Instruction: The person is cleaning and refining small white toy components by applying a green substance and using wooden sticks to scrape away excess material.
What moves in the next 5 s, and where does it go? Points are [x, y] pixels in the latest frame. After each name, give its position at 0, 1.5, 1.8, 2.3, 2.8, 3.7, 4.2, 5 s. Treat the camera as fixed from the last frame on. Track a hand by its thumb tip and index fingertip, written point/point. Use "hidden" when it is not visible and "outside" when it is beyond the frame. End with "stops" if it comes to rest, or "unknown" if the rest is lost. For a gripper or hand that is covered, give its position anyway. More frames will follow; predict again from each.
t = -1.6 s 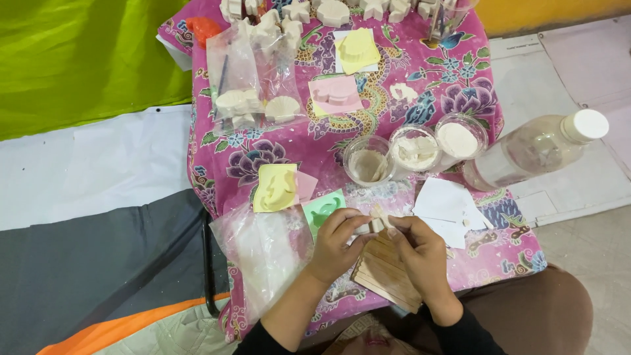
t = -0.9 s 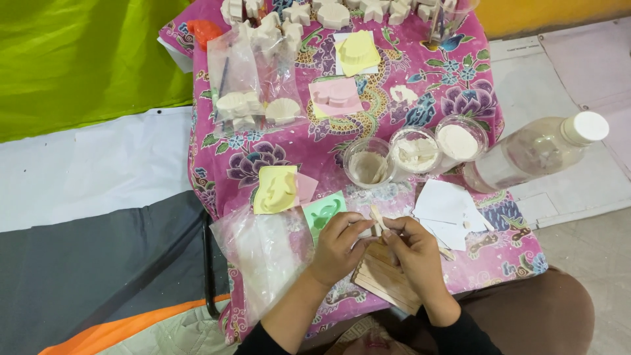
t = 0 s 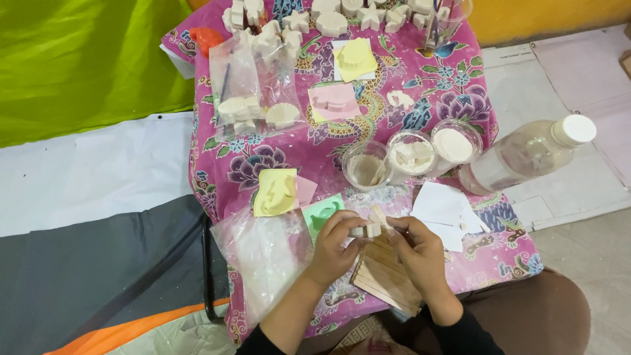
white plaster seahorse figure: [366, 231] [359, 217] [353, 212] [354, 213] [357, 217] [357, 225] [357, 220] [348, 211]
flat wooden scraping stick: [382, 220] [374, 218] [373, 218] [374, 224] [379, 240] [369, 226] [369, 222] [373, 220]
left hand: [373, 239]/[369, 223] [362, 230]/[357, 209] [352, 222]/[347, 199] [357, 224]/[347, 203] [366, 225]/[355, 210] [349, 218]/[353, 216] [348, 215]/[352, 213] [352, 220]/[341, 192]
right hand: [391, 235]/[387, 223] [378, 230]/[377, 218] [379, 232]/[377, 217] [379, 232]/[377, 221] [373, 233]/[371, 225] [373, 233]/[368, 221] [374, 234]/[371, 219] [379, 229]/[370, 216]

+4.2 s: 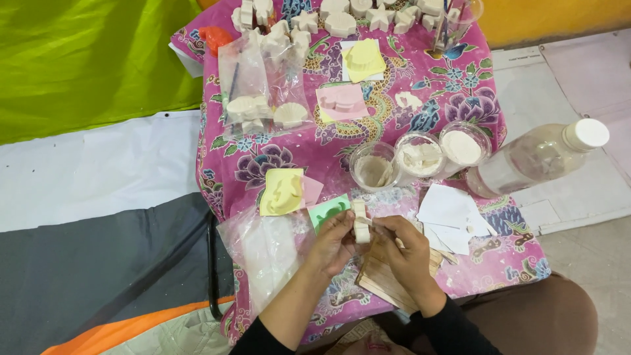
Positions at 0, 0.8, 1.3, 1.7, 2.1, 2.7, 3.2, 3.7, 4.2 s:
white plaster seahorse figure: [361, 222] [353, 213] [357, 217] [349, 213] [350, 215] [351, 214] [351, 213] [362, 218] [364, 222]
left hand: [352, 216]/[356, 214] [356, 222]/[346, 194] [362, 224]/[348, 199] [361, 228]/[341, 202] [362, 228]/[343, 205] [351, 221]/[343, 197] [348, 217]/[348, 191] [358, 227]/[358, 193] [360, 233]/[364, 196]

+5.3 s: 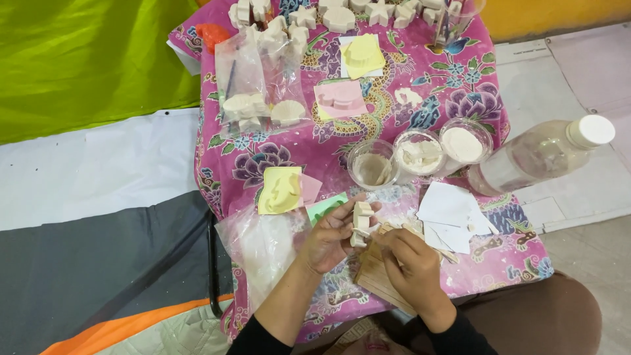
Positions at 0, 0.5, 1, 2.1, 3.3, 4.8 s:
white plaster seahorse figure: [361, 224] [362, 224] [368, 223] [366, 227] [373, 234] [373, 234]
flat wooden scraping stick: [367, 235] [363, 239] [359, 238] [373, 240] [368, 248] [374, 250]
left hand: [353, 229]/[363, 193] [356, 229]/[364, 196] [362, 230]/[368, 202] [358, 236]/[371, 203] [364, 246]/[377, 214] [366, 245]/[377, 213]
right hand: [387, 251]/[374, 238] [380, 250]/[369, 242] [376, 247]/[371, 244] [389, 249]/[383, 241] [384, 259]/[377, 253] [397, 260]/[383, 252]

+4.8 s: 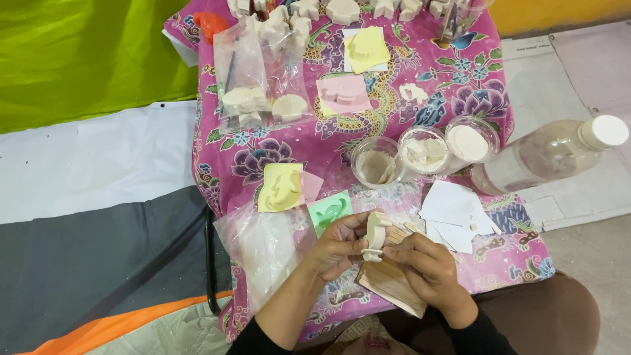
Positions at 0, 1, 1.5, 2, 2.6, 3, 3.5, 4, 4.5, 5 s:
white plaster seahorse figure: [375, 235] [373, 232] [371, 231] [358, 208] [352, 210] [357, 215] [360, 214] [361, 211] stops
flat wooden scraping stick: [376, 251] [379, 245] [368, 247] [365, 223] [366, 225] [364, 230] [360, 234] [366, 227] [372, 225] [371, 216]
left hand: [367, 246]/[379, 213] [367, 245]/[376, 211] [361, 245]/[373, 211] [354, 220]/[355, 186] [344, 222]/[351, 185] [347, 225]/[356, 191] [352, 227]/[361, 192] [355, 225]/[359, 187] [359, 223]/[362, 187] [357, 219]/[359, 183]
right hand: [399, 261]/[385, 253] [396, 256]/[388, 248] [386, 255]/[378, 250] [377, 222]/[376, 225] [384, 231]/[379, 225] [382, 230]/[376, 225] [374, 236]/[369, 230] [380, 234]/[375, 225] [390, 233]/[380, 226] [393, 227]/[380, 215]

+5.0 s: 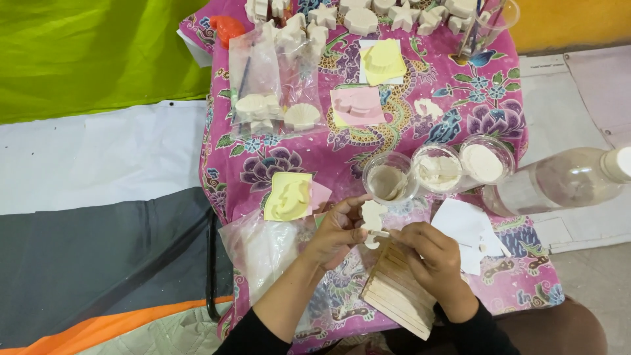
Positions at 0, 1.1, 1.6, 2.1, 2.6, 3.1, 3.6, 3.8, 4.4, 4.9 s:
white plaster seahorse figure: [373, 223] [376, 227] [377, 232] [378, 242] [372, 242] [376, 240] [370, 226] [369, 227] [367, 226] [358, 221]
flat wooden scraping stick: [383, 234] [400, 225] [395, 230] [398, 225] [396, 236] [388, 242] [390, 232] [387, 231] [384, 223] [385, 224]
clear plastic mixing cup with beige residue: [389, 178] [389, 178] [389, 178] [395, 190] stops
left hand: [368, 236]/[371, 198] [368, 233]/[378, 201] [369, 235]/[381, 205] [370, 243]/[385, 217] [363, 246]/[380, 225] [365, 249]/[378, 223] [367, 239]/[370, 212] [369, 239]/[372, 209] [366, 237]/[374, 207] [348, 229]/[356, 202]
right hand: [404, 246]/[392, 233] [413, 235]/[413, 227] [408, 240]/[401, 231] [410, 235]/[413, 228] [408, 246]/[406, 235] [400, 254]/[397, 246] [405, 245]/[401, 233] [400, 247]/[394, 230] [400, 250]/[389, 226] [394, 245]/[393, 229]

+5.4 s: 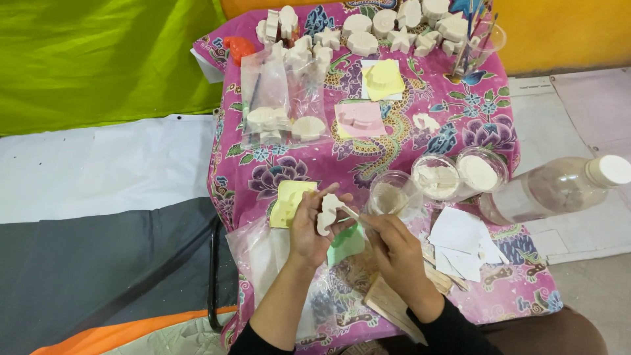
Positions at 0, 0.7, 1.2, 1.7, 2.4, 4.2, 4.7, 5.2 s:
white plaster seahorse figure: [328, 213] [333, 220] [332, 221] [325, 215] [323, 205] [317, 13] [290, 12] [290, 12]
flat wooden scraping stick: [351, 212] [342, 215] [340, 228] [360, 242] [379, 254] stops
left hand: [304, 193]/[335, 184] [288, 199]/[343, 193] [288, 197]/[342, 192] [303, 191]/[328, 191] [296, 198]/[325, 184] unknown
right hand: [371, 235]/[362, 217] [354, 229]/[344, 217] [355, 243]/[344, 227] [385, 258]/[370, 242] [319, 224]/[323, 194] [323, 28]/[323, 15] [354, 7]/[356, 5] [426, 175]/[428, 158]

